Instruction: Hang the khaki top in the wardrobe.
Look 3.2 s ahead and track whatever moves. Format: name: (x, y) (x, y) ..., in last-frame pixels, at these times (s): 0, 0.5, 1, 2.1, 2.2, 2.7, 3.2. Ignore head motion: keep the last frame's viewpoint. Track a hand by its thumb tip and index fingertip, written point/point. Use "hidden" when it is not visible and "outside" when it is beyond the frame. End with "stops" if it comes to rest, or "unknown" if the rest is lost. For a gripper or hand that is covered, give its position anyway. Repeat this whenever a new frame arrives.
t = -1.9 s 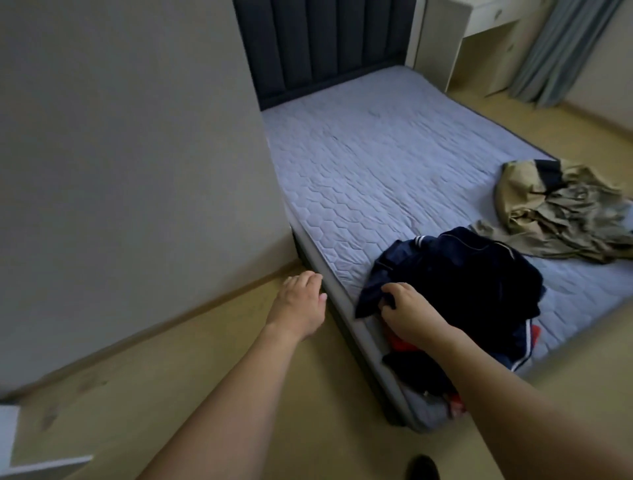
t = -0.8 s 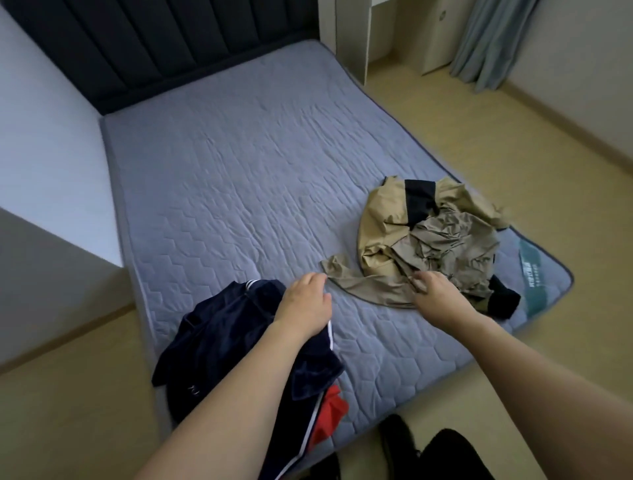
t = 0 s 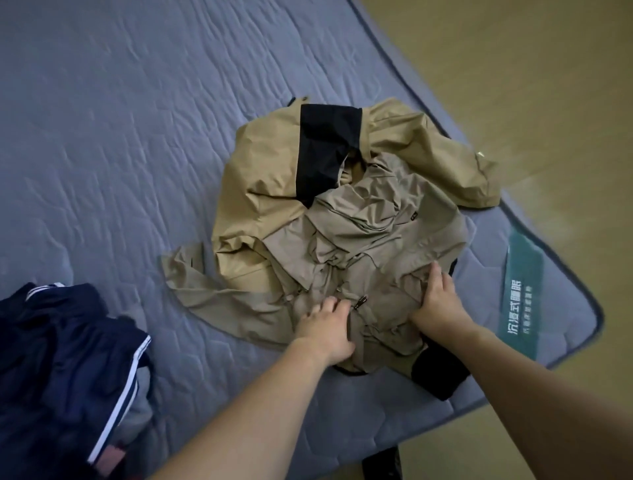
khaki zip-neck top: (366, 257) (367, 259) outside hidden hidden hidden hidden
left hand: (355, 342)/(346, 302) (344, 315)/(338, 326) unknown
right hand: (408, 308)/(432, 263) (406, 303)/(394, 274) (10, 343)/(4, 235) unknown

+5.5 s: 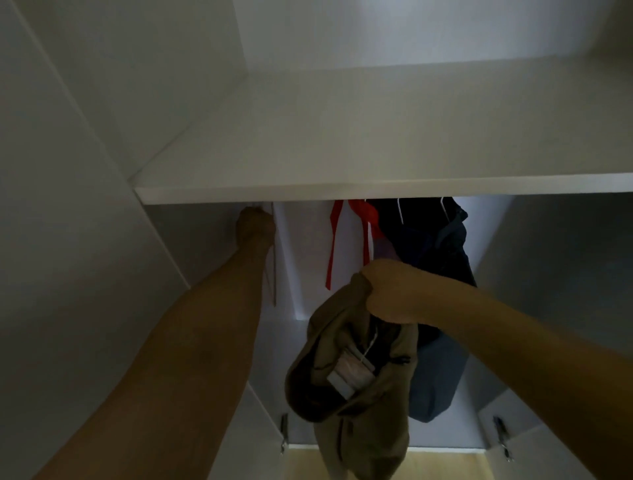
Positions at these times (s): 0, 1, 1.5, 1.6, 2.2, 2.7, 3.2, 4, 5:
khaki zip-neck top: (361, 381) outside outside outside outside outside outside outside outside
pink hanger: (272, 252) outside outside outside (580, 425) outside outside (562, 451) (314, 439)
right hand: (369, 291)/(366, 302) (437, 343)/(430, 340) (508, 460)/outside (546, 459)/outside outside outside outside outside (345, 455)/(315, 456)

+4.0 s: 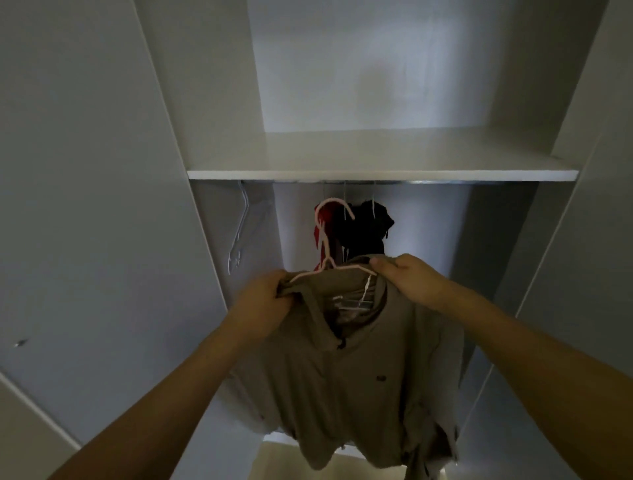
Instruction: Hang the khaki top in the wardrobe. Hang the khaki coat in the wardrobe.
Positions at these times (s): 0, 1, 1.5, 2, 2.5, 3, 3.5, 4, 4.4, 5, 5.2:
khaki zip-neck top: (351, 366) (209, 396) (274, 264) (297, 238) (293, 268) (293, 268) hidden hidden hidden hidden hidden
pink hanger: (331, 269) (242, 281) (284, 221) (306, 210) (306, 210) hidden hidden hidden hidden hidden hidden
left hand: (294, 291)/(297, 291) (187, 351)/(194, 353) (276, 260)/(277, 265) (307, 249)/(305, 250) (339, 254)/(340, 247) (465, 345)/(474, 336) unknown
right hand: (369, 253)/(377, 289) (256, 292)/(241, 288) (280, 218)/(281, 217) (326, 225)/(328, 233) (383, 264)/(387, 249) (517, 411)/(539, 386) unknown

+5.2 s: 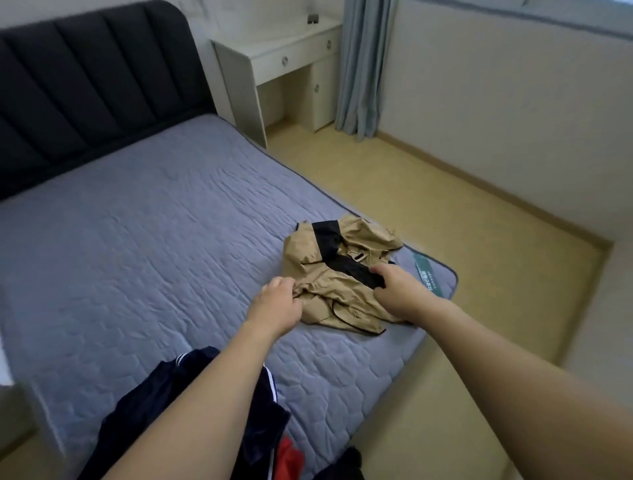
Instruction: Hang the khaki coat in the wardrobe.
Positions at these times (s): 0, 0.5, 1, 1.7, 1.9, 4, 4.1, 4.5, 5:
khaki and black coat: (341, 272) (341, 272) (341, 271) (335, 270) (335, 255) hidden hidden hidden hidden
left hand: (296, 295)/(293, 282) (356, 270)/(352, 266) (349, 300)/(349, 301) (309, 280)/(310, 275) (306, 258)/(312, 246) unknown
right hand: (382, 288)/(367, 270) (397, 249)/(387, 239) (386, 264)/(377, 257) (363, 263)/(356, 247) (342, 251)/(339, 223) unknown

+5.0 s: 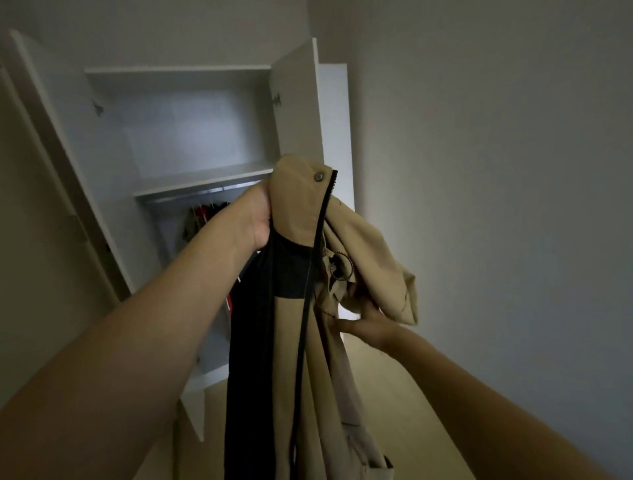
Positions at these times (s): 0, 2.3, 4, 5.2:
khaki and black coat: (302, 322) (241, 224) (204, 221) (239, 241)
white wire hanger: hidden hidden (158, 221) (194, 215)
left hand: (303, 174)/(314, 196) (210, 195)/(215, 197) (162, 226)/(160, 231) (187, 219)/(188, 225)
right hand: (326, 322)/(347, 289) (259, 194)/(256, 196) (200, 203)/(203, 207) (229, 205)/(229, 207)

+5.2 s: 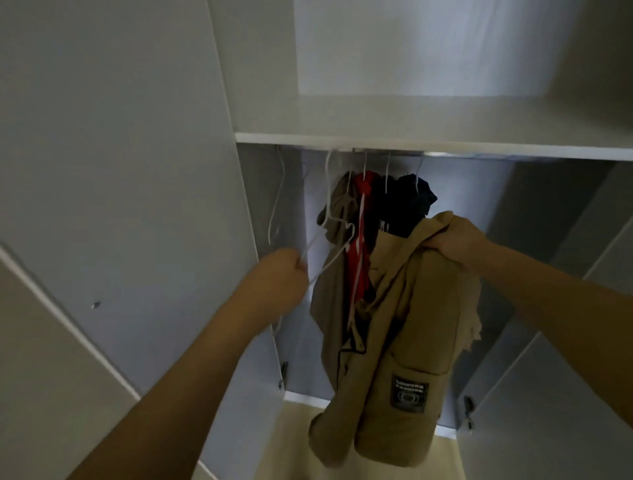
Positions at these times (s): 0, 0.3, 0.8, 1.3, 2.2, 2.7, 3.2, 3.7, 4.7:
khaki and black coat: (405, 341) (442, 361) (491, 365) (513, 367) (477, 367) (546, 353) (487, 372) (570, 382) (561, 348)
white wire hanger: (318, 252) (363, 287) (459, 315) (462, 322) (461, 267) (488, 155) (535, 284) (618, 242) outside
left hand: (294, 263)/(293, 276) (320, 295)/(328, 329) (414, 307)/(415, 338) (398, 324)/(396, 368) (406, 283)/(411, 316) (472, 355)/(448, 335) (356, 172)/(369, 187) (577, 114)/(547, 159) (498, 393)/(465, 353)
right hand: (423, 232)/(420, 230) (439, 235)/(446, 241) (499, 229)/(499, 243) (549, 204)/(552, 201) (503, 228)/(530, 197) (562, 129)/(578, 143) (632, 281)/(589, 234) outside outside

